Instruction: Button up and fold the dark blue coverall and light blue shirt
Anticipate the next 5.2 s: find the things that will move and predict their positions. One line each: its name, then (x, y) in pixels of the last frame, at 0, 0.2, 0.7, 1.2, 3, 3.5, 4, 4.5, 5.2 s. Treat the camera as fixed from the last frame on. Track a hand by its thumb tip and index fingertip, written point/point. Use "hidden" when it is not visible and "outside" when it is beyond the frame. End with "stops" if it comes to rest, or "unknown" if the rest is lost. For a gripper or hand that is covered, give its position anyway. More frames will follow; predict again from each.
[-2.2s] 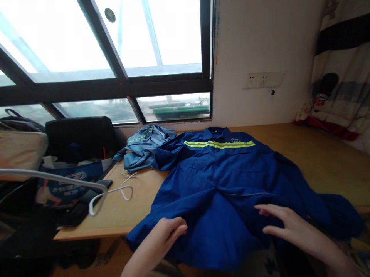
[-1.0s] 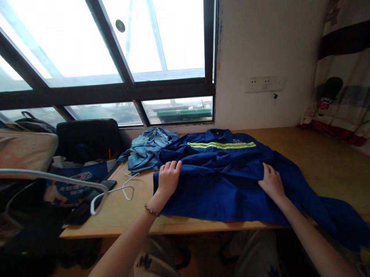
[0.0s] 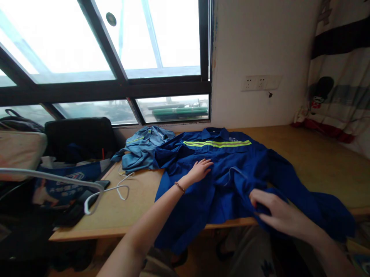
dark blue coverall jacket: (220, 177) (220, 174) (218, 164) (218, 167) stops
left hand: (209, 171)/(213, 164) (209, 166)/(212, 159) (205, 156)/(205, 151) (203, 157)/(203, 153) (211, 173)/(209, 173) (211, 173)/(209, 174) (213, 177)/(213, 178) (213, 176)/(209, 175) (213, 178)/(211, 173)
right hand: (263, 209)/(258, 207) (247, 190)/(242, 184) (241, 168)/(239, 161) (233, 236)/(219, 224) (215, 181)/(213, 177) (215, 176)/(213, 174) (214, 179)/(213, 179) (213, 180)/(214, 180) (215, 176)/(216, 184)

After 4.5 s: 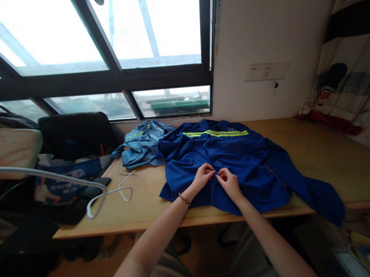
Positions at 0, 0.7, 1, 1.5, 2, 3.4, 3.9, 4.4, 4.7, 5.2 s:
left hand: (217, 172)/(213, 171) (218, 174)/(215, 169) (219, 177)/(217, 169) (217, 175)/(216, 173) (215, 179)/(216, 175) (222, 203)/(225, 201) (224, 203)/(222, 203) (211, 193)/(206, 193) (216, 176)/(212, 176) (211, 165)/(210, 165)
right hand: (218, 176)/(219, 175) (220, 172)/(220, 179) (220, 172)/(220, 175) (212, 196)/(215, 190) (219, 211)/(217, 200) (240, 190)/(238, 190) (244, 189)/(240, 186) (233, 192)/(226, 191) (219, 175)/(215, 174) (220, 162)/(216, 164)

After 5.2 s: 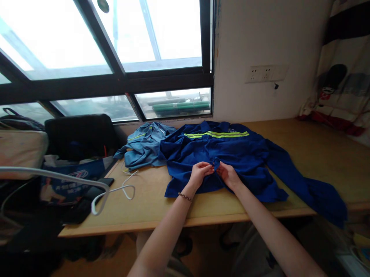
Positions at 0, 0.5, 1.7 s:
right hand: (221, 163)/(217, 164) (216, 169)/(215, 169) (215, 170)/(214, 175)

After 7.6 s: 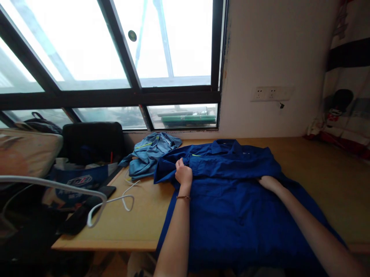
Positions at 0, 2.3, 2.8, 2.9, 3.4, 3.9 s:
left hand: (186, 167)/(183, 159) (212, 165)/(209, 157) unknown
right hand: (252, 179)/(255, 176) (272, 123)/(270, 120) (270, 163)/(271, 165) (272, 158)/(273, 158) (279, 162)/(277, 162) (258, 174)/(256, 165)

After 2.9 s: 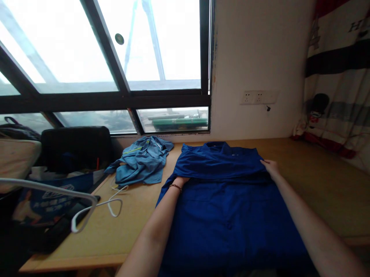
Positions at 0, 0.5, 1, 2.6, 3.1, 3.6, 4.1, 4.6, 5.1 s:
dark blue coverall jacket: (225, 204) (226, 206) (225, 206) (223, 197) (217, 162) (220, 183) (223, 186) (225, 190) (226, 189)
right hand: (261, 160)/(262, 160) (266, 164)/(265, 164) (248, 176)/(246, 167) (249, 152)/(249, 153) (254, 113)/(256, 108) unknown

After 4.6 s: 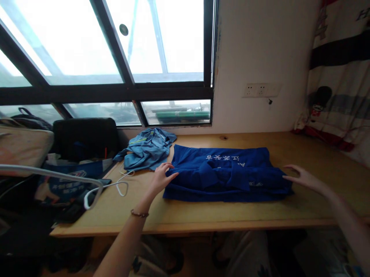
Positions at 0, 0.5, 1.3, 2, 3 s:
dark blue coverall jacket: (224, 174) (225, 174) (222, 174) (230, 187) (245, 188)
left hand: (178, 173)/(177, 169) (207, 182)/(208, 171) (177, 188)/(180, 172) (189, 188)/(191, 182) (223, 205)/(228, 195)
right hand: (283, 176)/(281, 170) (248, 183)/(246, 172) (275, 189)/(278, 180) (276, 215)/(276, 203) (233, 203)/(241, 203)

